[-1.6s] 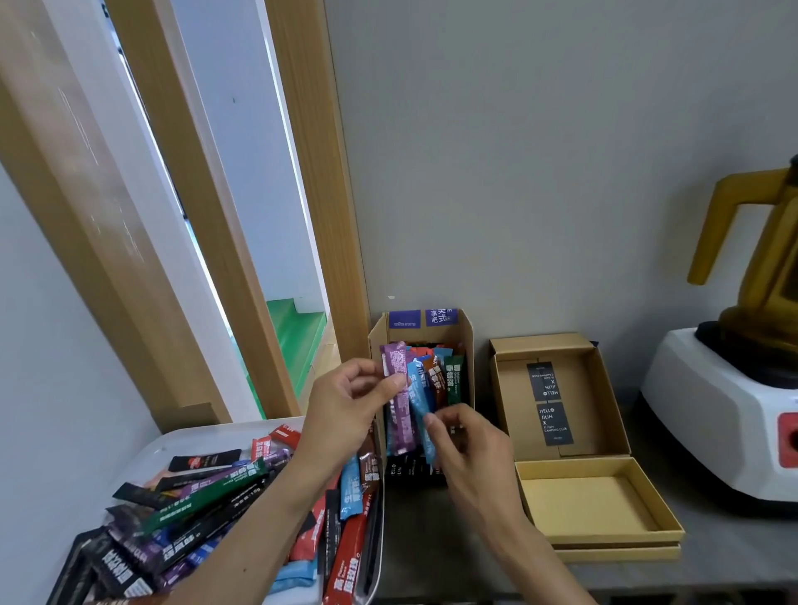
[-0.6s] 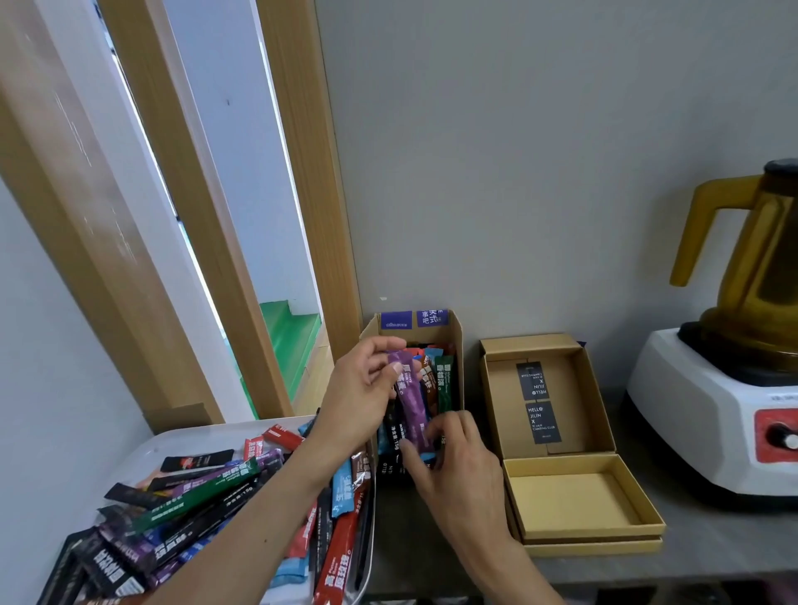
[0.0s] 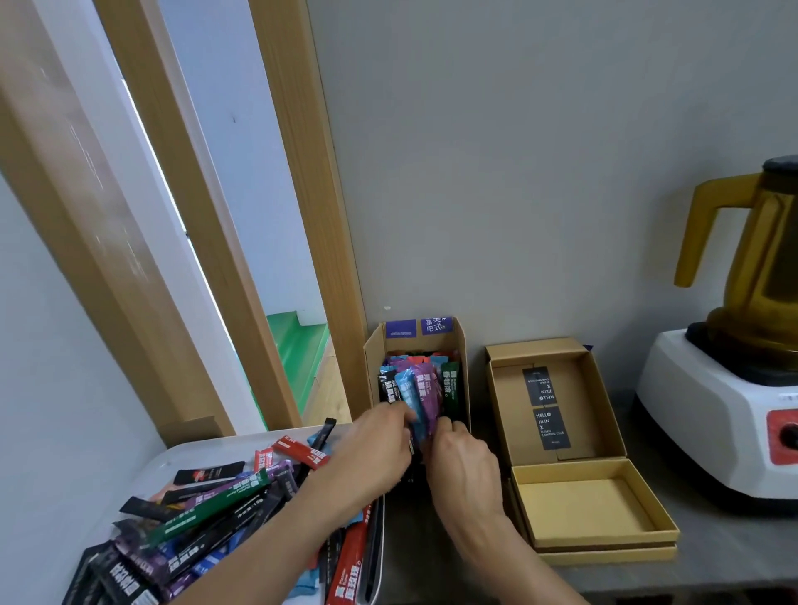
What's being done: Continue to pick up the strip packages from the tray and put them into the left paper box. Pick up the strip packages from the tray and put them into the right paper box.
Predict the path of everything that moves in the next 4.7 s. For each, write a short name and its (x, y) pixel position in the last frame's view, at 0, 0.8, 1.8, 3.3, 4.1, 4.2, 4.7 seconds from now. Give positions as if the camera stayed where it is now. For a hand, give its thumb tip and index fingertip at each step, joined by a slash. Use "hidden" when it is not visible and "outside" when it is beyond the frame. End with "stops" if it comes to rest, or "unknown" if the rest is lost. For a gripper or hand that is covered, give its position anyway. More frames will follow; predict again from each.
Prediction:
bunch of red and blue strip packets: hidden hidden hidden (261, 434) (258, 436) (246, 436) (242, 460)
red strip packet: (350, 558) (350, 558) (350, 558) (350, 558) (350, 558) (349, 574) (274, 465)
brown strip packet: hidden hidden hidden hidden (289, 518) (289, 518) (301, 500)
left hand: (407, 426)/(417, 412) (411, 459)/(420, 409) (298, 451)/(318, 428) (279, 433)/(289, 422) (268, 414)/(275, 415) (263, 409)/(268, 414) (268, 444)/(278, 446)
right hand: (425, 445)/(437, 428) (433, 460)/(438, 438) (335, 466)/(343, 466) (304, 412)/(329, 382) (306, 465)/(313, 463) (329, 508)/(349, 493) (285, 442)/(301, 441)

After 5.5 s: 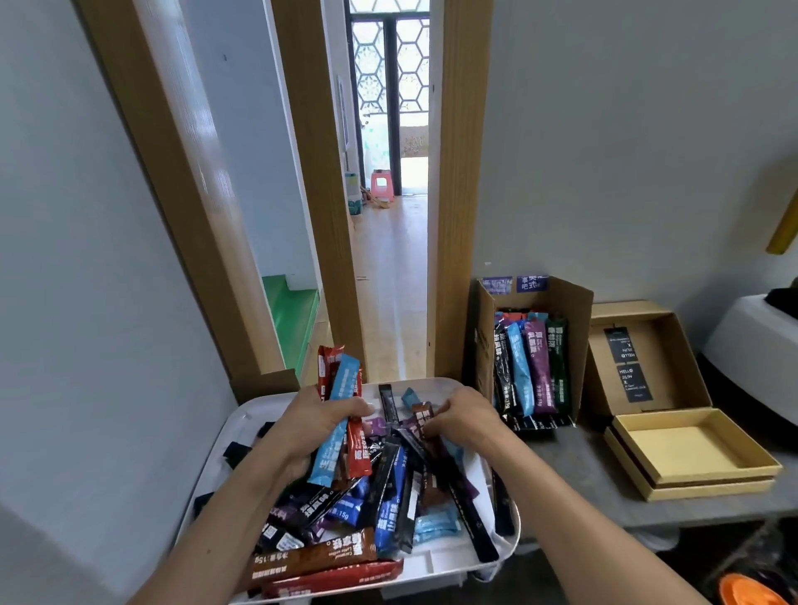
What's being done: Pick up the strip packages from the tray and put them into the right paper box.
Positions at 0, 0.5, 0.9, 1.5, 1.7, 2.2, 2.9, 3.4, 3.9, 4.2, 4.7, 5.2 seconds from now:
bunch of red and blue strip packets: (338, 412) (303, 399) (283, 408) (327, 427) (323, 412) (335, 408) (256, 401) (249, 427) (222, 447) (206, 449) (197, 465) (200, 451)
red strip packet: (357, 437) (328, 421) (293, 451) hidden hidden hidden hidden hidden hidden hidden hidden hidden
green strip packet: hidden (283, 481) (283, 481) (319, 475) (302, 478) (292, 461) (276, 437) (249, 491) (242, 501) (239, 489) (238, 502) (247, 485)
purple strip packet: hidden hidden (354, 431) (354, 431) (354, 431) (351, 426) (276, 376) (260, 422) (241, 427) (222, 419) (210, 434) (219, 415)
brown strip packet: (425, 424) (428, 429) (437, 391) (436, 402) (433, 380) (391, 410) (388, 373) (350, 384) (360, 348) (344, 333) (349, 367) (355, 405)
light blue strip packet: (415, 403) (415, 381) (426, 336) (426, 393) (413, 373) (371, 383) (368, 346) (339, 370) (350, 329) (332, 306) (285, 411) (335, 345)
purple strip packet: hidden (456, 461) (446, 443) (447, 448) (438, 414) (410, 391) (368, 357) hidden hidden hidden hidden (331, 355)
black strip packet: hidden hidden hidden hidden hidden hidden (344, 395) (340, 397) (344, 353) (324, 330) (284, 442) (319, 371)
coral red strip packet: hidden hidden hidden hidden hidden hidden (353, 439) (355, 435) (356, 404) (343, 391) (349, 494) (336, 449)
dark blue strip packet: hidden hidden hidden hidden hidden (285, 503) (285, 503) (285, 503) (285, 503) (285, 503) (287, 504) (294, 442)
left hand: (374, 410)/(359, 404) (341, 392)/(329, 390) (324, 408)/(307, 404) (350, 471)/(325, 432) (338, 453)/(323, 431) (340, 454)/(331, 415) (290, 404)/(284, 398) (283, 456)/(271, 429) (259, 460)/(249, 436) (255, 446)/(235, 424) (252, 448)/(232, 423) (262, 432)/(248, 420)
right hand: (423, 430)/(435, 422) (412, 406)/(418, 413) (429, 356)/(427, 361) (446, 421)/(439, 422) (419, 393)/(435, 402) (373, 471)/(385, 445) (374, 396)/(375, 390) (336, 402)/(358, 396) (341, 379)/(359, 365) (324, 357)/(337, 331) (284, 492)/(312, 450) (295, 418)/(323, 401)

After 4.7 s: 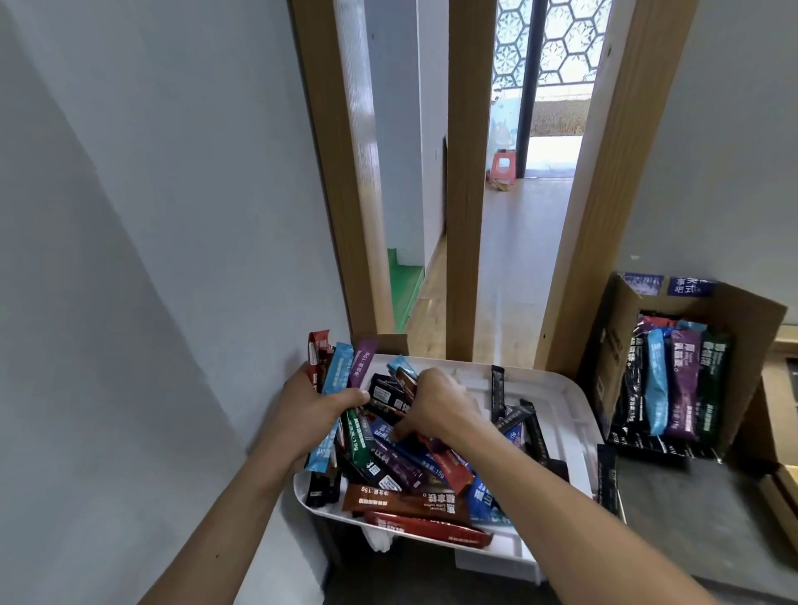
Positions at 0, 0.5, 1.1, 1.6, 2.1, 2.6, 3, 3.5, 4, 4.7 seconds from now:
bunch of red and blue strip packets: (328, 397) (333, 385) (489, 360) (569, 364) (592, 384) (617, 403) (613, 404) (597, 394) (593, 393) (612, 361)
green strip packet: (355, 437) (365, 424) (520, 407) (613, 404) (638, 428) (664, 453) (657, 454) (647, 434) (644, 431) (665, 404)
purple strip packet: (360, 368) (374, 353) (625, 316) (764, 317) outside outside outside outside outside outside
brown strip packet: (464, 341) (466, 378) (626, 398) (689, 375) (720, 383) (753, 389) (762, 394) (691, 378) (708, 400) (737, 436)
light blue strip packet: (403, 368) (459, 316) (636, 318) (700, 335) (745, 335) (792, 315) (795, 317) (695, 351) (657, 366) (738, 362)
purple strip packet: hidden (449, 326) (606, 380) (671, 344) (712, 348) (744, 360) (752, 358) (674, 355) (689, 372) (714, 401)
black strip packet: (394, 397) (436, 339) (599, 336) (663, 351) (696, 349) (745, 323) (748, 328) (663, 359) (632, 388) (697, 382)
coral red strip packet: (445, 459) (446, 415) (671, 418) (773, 420) outside outside outside outside outside outside
dark blue strip packet: (405, 447) (428, 393) (754, 347) outside outside outside outside outside stops
left hand: (373, 394)/(356, 370) (383, 382)/(371, 369) (541, 371)/(531, 355) (636, 361)/(598, 345) (649, 391)/(623, 370) (677, 409)/(646, 380) (679, 408)/(640, 378) (652, 387)/(625, 368) (648, 382)/(610, 361) (671, 353)/(632, 333)
right hand: (390, 440)/(417, 410) (409, 377)/(435, 368) (559, 372)/(569, 355) (642, 374)/(672, 349) (663, 367)/(681, 347) (708, 338)/(702, 329) (704, 347)/(713, 332) (654, 382)/(681, 354) (620, 405)/(653, 369) (669, 412)/(678, 379)

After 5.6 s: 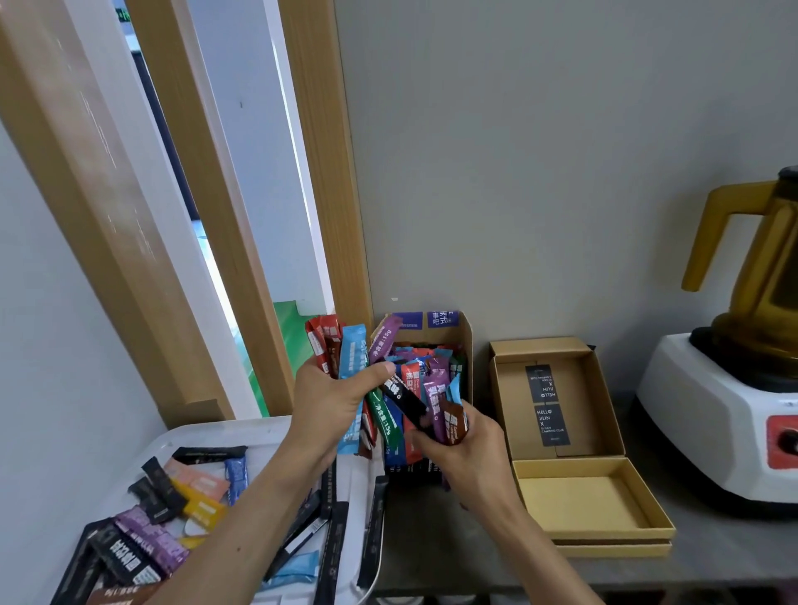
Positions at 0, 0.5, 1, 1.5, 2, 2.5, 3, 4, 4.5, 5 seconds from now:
bunch of red and blue strip packets: (347, 380) (362, 370) (332, 386) (356, 390) (363, 370) (376, 376) (355, 384) (370, 390) (355, 372) (357, 366)
green strip packet: (384, 418) (387, 415) (368, 420) (385, 432) (388, 417) (398, 418) (386, 431) (393, 439) (389, 412) (385, 408)
purple strip packet: (383, 342) (403, 343) (368, 342) (396, 358) (401, 341) (411, 350) (393, 353) (410, 364) (390, 334) (395, 332)
brown strip packet: (454, 427) (443, 426) (422, 437) (437, 413) (439, 433) (436, 440) (422, 443) (434, 435) (451, 435) (463, 434)
light blue strip packet: (454, 393) (443, 401) (416, 411) (441, 387) (435, 408) (435, 410) (422, 420) (431, 406) (423, 399) (418, 407)
purple strip packet: (435, 405) (425, 411) (425, 400) (426, 391) (418, 391) (443, 381) (445, 389) stops
black strip packet: (409, 402) (405, 400) (430, 383) stops
left hand: (392, 365)/(374, 354) (407, 362)/(388, 344) (373, 361)/(351, 352) (402, 381)/(378, 363) (401, 361)/(378, 344) (412, 366)/(386, 349) (393, 373)/(371, 359) (412, 384)/(383, 362) (396, 355)/(379, 348) (398, 352)/(380, 341)
right hand: (411, 436)/(428, 420) (410, 435)/(425, 408) (416, 434)/(430, 408) (407, 417)/(428, 390) (402, 430)/(425, 404) (413, 435)/(434, 409) (430, 447)/(443, 424) (418, 435)/(433, 403) (416, 429)/(435, 415) (437, 414)/(419, 419)

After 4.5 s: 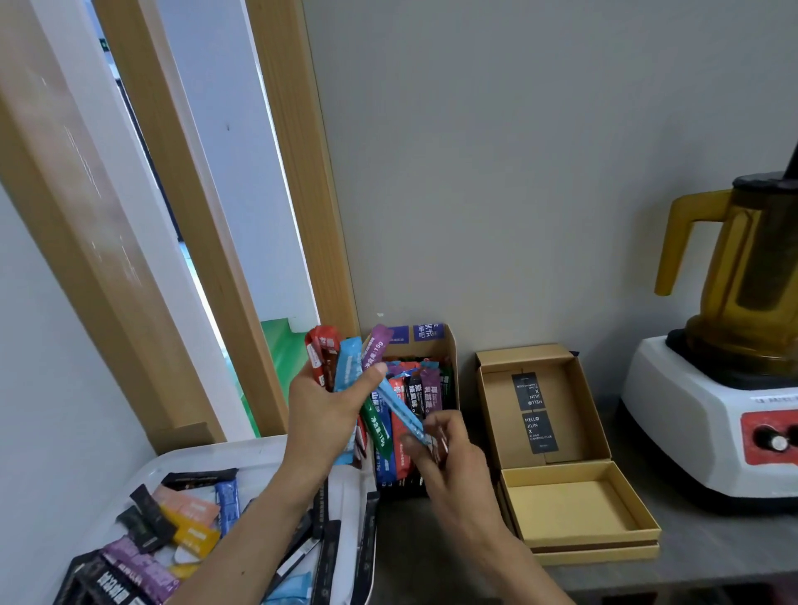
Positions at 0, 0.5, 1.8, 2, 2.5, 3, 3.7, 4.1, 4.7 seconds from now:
bunch of red and blue strip packets: (340, 389) (342, 383) (363, 389) (352, 393) (337, 404) (345, 412) (366, 383) (369, 369) (357, 398)
green strip packet: (375, 427) (371, 423) (391, 427) (380, 433) (365, 453) (363, 468) (371, 440) (375, 426) (365, 455)
purple strip packet: (374, 349) (378, 348) (398, 355) (390, 363) (376, 374) (385, 390) (397, 377) (402, 357) (390, 378)
brown strip packet: (438, 447) (450, 446) (420, 447) (420, 452) (428, 456) (429, 458) (396, 449) (434, 416) (440, 410)
light blue strip packet: (404, 413) (397, 421) (429, 407) (414, 413) (421, 412) stops
left hand: (381, 371)/(364, 364) (382, 367)/(364, 357) (400, 372)/(379, 360) (390, 382)/(369, 368) (372, 392)/(350, 375) (384, 409)/(364, 386) (390, 389)/(367, 351) (395, 372)/(372, 340) (386, 397)/(365, 366)
right hand: (404, 442)/(422, 428) (422, 427)/(406, 432) (415, 446)/(433, 425) (414, 456)/(431, 428) (414, 452)/(433, 433) (392, 459)/(400, 452) (396, 475)/(414, 453) (417, 455)/(440, 422) (425, 446)/(443, 428)

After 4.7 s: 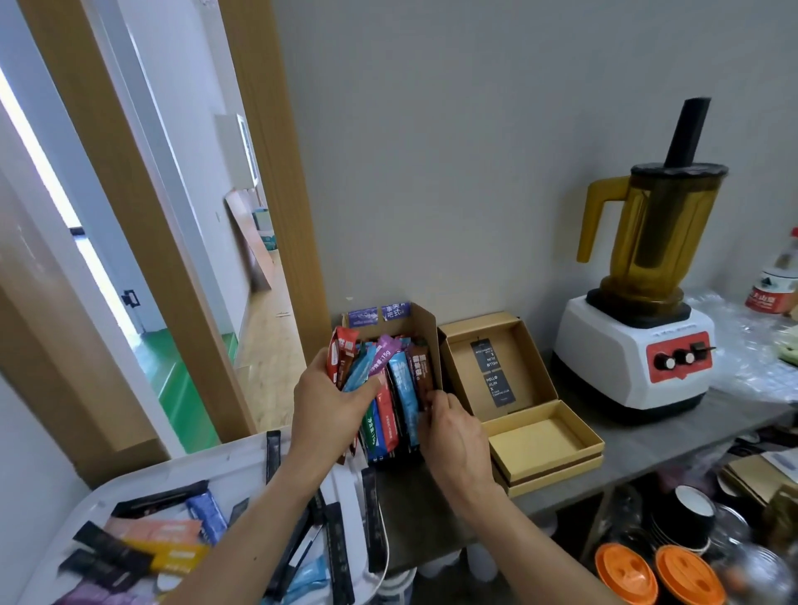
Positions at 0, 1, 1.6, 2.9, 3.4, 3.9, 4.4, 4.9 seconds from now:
bunch of red and blue strip packets: (353, 378) (329, 398) (330, 410) (439, 360) (473, 350) (482, 349) (483, 339) (479, 333)
green strip packet: (369, 430) (354, 443) (361, 456) (466, 388) (503, 374) (505, 358) (511, 352) (506, 343)
purple strip packet: (383, 354) (358, 373) (361, 380) (536, 354) (518, 348) (536, 348) (558, 349) (558, 349)
left hand: (383, 373)/(355, 347) (361, 386)/(333, 367) (370, 400)/(346, 384) (473, 342)/(441, 332) (511, 328)/(474, 333) (502, 319)/(495, 328) (502, 304)/(487, 321) (498, 306)/(485, 315)
right hand: (413, 416)/(425, 397) (406, 417)/(424, 393) (402, 382)/(392, 390) (513, 377)/(509, 374) (483, 358)/(485, 356) (519, 386)/(518, 376) (518, 378)/(534, 373) (514, 359)/(511, 352)

